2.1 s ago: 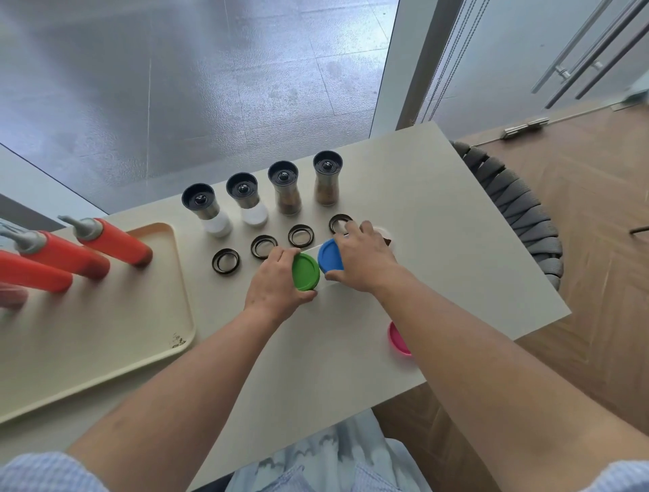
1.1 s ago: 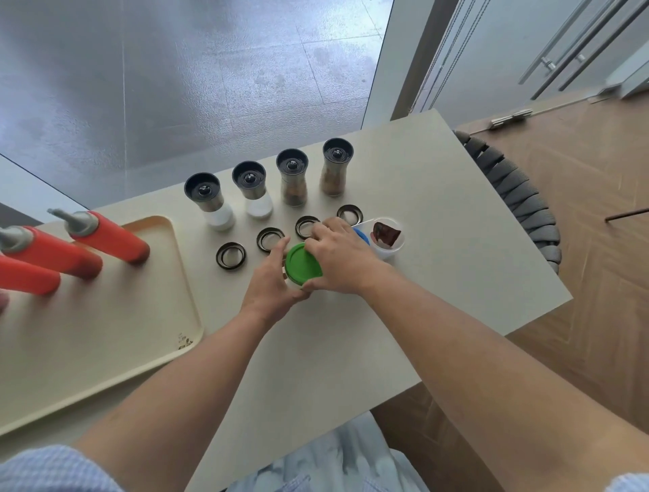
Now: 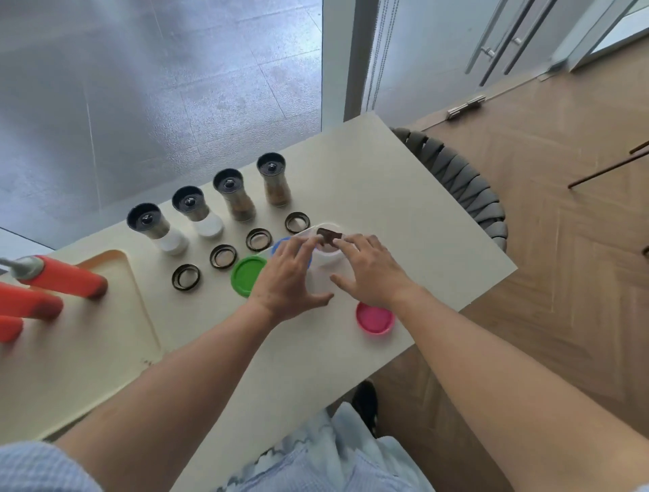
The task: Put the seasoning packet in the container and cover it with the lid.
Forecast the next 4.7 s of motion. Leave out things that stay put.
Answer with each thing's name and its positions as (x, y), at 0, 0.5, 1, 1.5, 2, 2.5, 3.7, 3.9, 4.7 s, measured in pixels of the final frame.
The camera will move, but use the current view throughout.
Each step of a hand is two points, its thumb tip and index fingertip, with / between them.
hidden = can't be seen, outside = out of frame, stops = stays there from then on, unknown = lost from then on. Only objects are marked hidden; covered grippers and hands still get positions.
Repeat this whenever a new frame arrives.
pink round lid: (374, 318) (385, 312) (387, 279) (375, 210) (346, 221) (335, 229) (324, 234) stops
left hand: (332, 295)/(316, 238) (375, 319)/(357, 287) (375, 279)/(358, 267) (345, 214)/(342, 204) (333, 243)/(320, 229) (329, 246)/(311, 233) (312, 262)/(289, 232) (313, 262)/(289, 232) (278, 241)/(249, 228)
right hand: (333, 277)/(338, 241) (394, 310)/(397, 293) (384, 279)/(383, 264) (370, 209)/(366, 201) (345, 241)/(348, 230) (337, 249)/(339, 236) (319, 257)/(328, 220) (313, 257)/(330, 217) (332, 243)/(337, 197)

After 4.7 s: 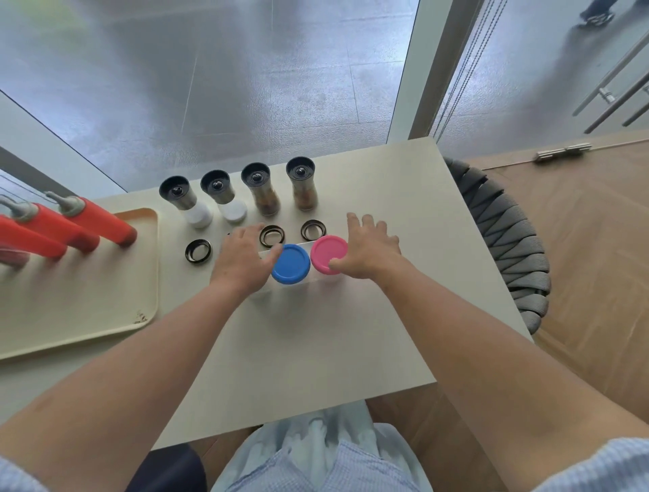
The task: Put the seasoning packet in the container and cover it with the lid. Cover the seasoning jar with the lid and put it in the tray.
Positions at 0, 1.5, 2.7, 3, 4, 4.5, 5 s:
pink round lid: (330, 255) (172, 257) (63, 295) (63, 298) (52, 301) stops
set of three clear seasoning containers: (290, 268) (117, 278) (1, 316) stops
green round lid: hidden (73, 289) outside stops
round steel grinder cap: (198, 251) (198, 251) (198, 251) (198, 251) (198, 251) (195, 251) (191, 235)
left hand: (279, 245)/(259, 224) (22, 303)/(37, 305) outside outside (131, 258)/(127, 245) (167, 254)/(163, 238) (167, 242)/(161, 221)
right hand: (330, 263)/(353, 218) (191, 246)/(198, 260) (57, 285)/(66, 295) (49, 285)/(66, 293) (195, 257)/(210, 241) (186, 263)/(193, 239) (183, 249)/(184, 222)

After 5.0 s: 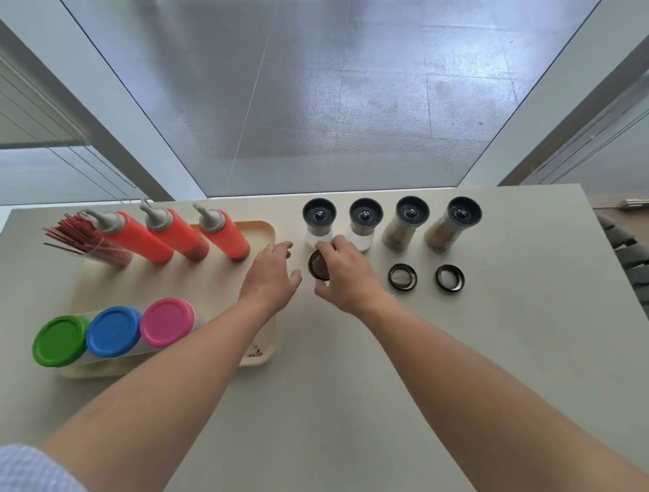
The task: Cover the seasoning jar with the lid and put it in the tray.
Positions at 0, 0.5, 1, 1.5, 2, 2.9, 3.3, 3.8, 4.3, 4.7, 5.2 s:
glass grinder with white salt: (318, 222) (318, 222) (321, 227) (321, 230) (321, 231) (319, 233) (319, 233) (317, 231) (295, 241) (240, 253) (98, 270)
round steel grinder cap: (321, 265) (335, 206) (320, 209) (320, 210) (319, 213) (318, 214) (318, 216) (314, 214) (289, 221) (226, 233) (70, 250)
left hand: (297, 271)/(289, 244) (331, 238)/(307, 196) (327, 233)/(323, 209) (327, 233)/(324, 212) (325, 235)/(324, 216) (321, 240)/(319, 229) (319, 247)/(313, 218) (316, 243)/(316, 224) (295, 256)/(295, 234) (240, 275)/(238, 249) (94, 299)/(88, 272)
right hand: (319, 284)/(321, 251) (327, 222)/(341, 199) (318, 225)/(320, 195) (318, 225)/(322, 188) (316, 226)/(316, 194) (299, 225)/(328, 201) (320, 234)/(324, 193) (313, 227)/(321, 196) (291, 241)/(296, 202) (228, 265)/(232, 215) (70, 280)/(70, 239)

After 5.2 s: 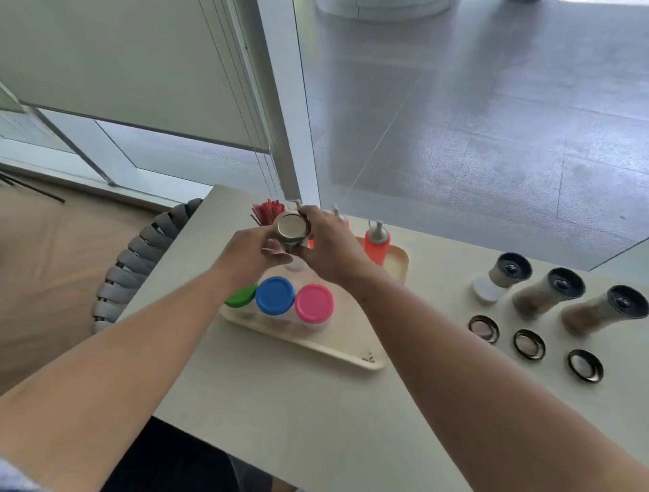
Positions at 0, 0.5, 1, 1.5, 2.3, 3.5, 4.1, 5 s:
glass grinder with white salt: (294, 246) (260, 253) (263, 260) stops
round steel grinder cap: (292, 226) (250, 232) (254, 243) (252, 240) (252, 240) (252, 240) (252, 240) hidden
round steel grinder cap: (483, 329) (483, 329) (483, 329) (483, 329) hidden (486, 315) (536, 272) (516, 260)
left hand: (288, 265)/(292, 245) (250, 258)/(253, 241) (254, 263)/(254, 247) (237, 255)/(233, 228) (419, 298)/(422, 270) (475, 328)/(482, 305) (500, 289)/(492, 256) (510, 284)/(509, 272)
right hand: (290, 247)/(299, 218) (252, 249)/(256, 224) (257, 259)/(258, 232) (267, 249)/(273, 227) (449, 303)/(449, 285) (485, 330)/(492, 300) (520, 286)/(538, 258) (506, 270)/(516, 240)

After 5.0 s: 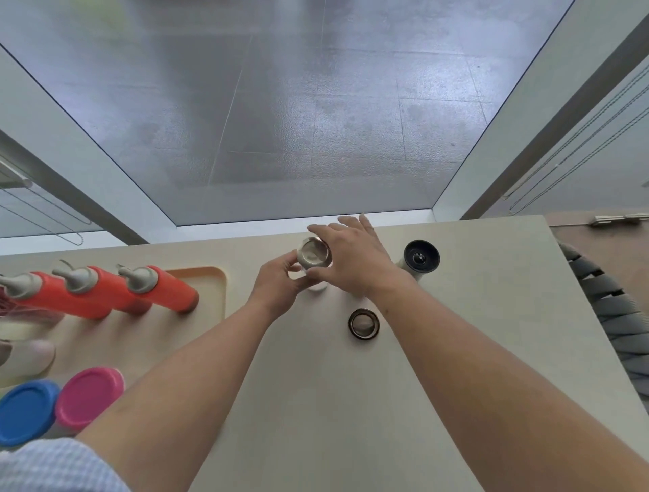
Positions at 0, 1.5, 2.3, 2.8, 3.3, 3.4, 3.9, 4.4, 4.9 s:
round steel grinder cap: (363, 324) (363, 324) (378, 326) (392, 273) (377, 258) (375, 258) (372, 251) (372, 254) (379, 257)
round steel grinder cap: hidden hidden (426, 331) (473, 285) (475, 268) (470, 266) (464, 262) (466, 262) (494, 270)
left hand: (322, 276)/(318, 264) (362, 330)/(341, 311) (392, 340)/(385, 310) (407, 286)/(390, 267) (384, 276)/(368, 269) (381, 275)/(366, 270) (382, 268)/(375, 244) (387, 269)/(377, 237) (376, 294)/(352, 276)
right hand: (305, 268)/(312, 228) (403, 304)/(408, 299) (405, 332)/(410, 306) (421, 285)/(429, 247) (425, 272)/(445, 264) (419, 272)/(441, 266) (416, 269)/(424, 239) (412, 270)/(424, 240) (404, 264)/(408, 222)

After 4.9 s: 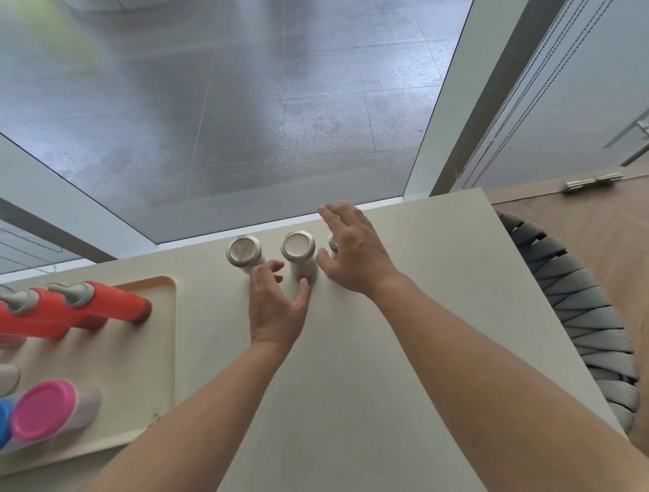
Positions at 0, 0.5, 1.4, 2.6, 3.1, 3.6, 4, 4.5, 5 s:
glass grinder with white salt: (249, 263) (249, 263) (249, 263) (249, 263) (249, 263) (249, 263) (250, 264) (238, 272) (141, 308)
glass grinder with brown pepper: (302, 261) (300, 262) (299, 261) (302, 259) (302, 259) (302, 259) (302, 260) (293, 262) (207, 287)
round steel grinder cap: (244, 251) (244, 251) (244, 251) (244, 251) (244, 251) (244, 251) (244, 250) (235, 258) (130, 284)
round steel grinder cap: (298, 246) (296, 246) (297, 244) (299, 244) (299, 244) (299, 244) (299, 244) (288, 246) (193, 271)
round steel grinder cap: (336, 242) (336, 242) (336, 242) (351, 234) (348, 237) stops
left hand: (304, 281)/(281, 267) (309, 267)/(304, 253) (309, 273)/(303, 257) (347, 266)/(349, 259) (349, 272)/(337, 243) (278, 297)/(264, 305) (269, 278)/(239, 254) (260, 281)/(243, 273) (173, 310)/(139, 290)
right hand: (321, 249)/(324, 209) (294, 257)/(294, 231) (279, 258)/(309, 231) (334, 249)/(348, 220) (330, 243)/(361, 220) (317, 277)/(325, 259) (294, 272)/(321, 246) (282, 268)/(296, 257) (197, 297)/(213, 282)

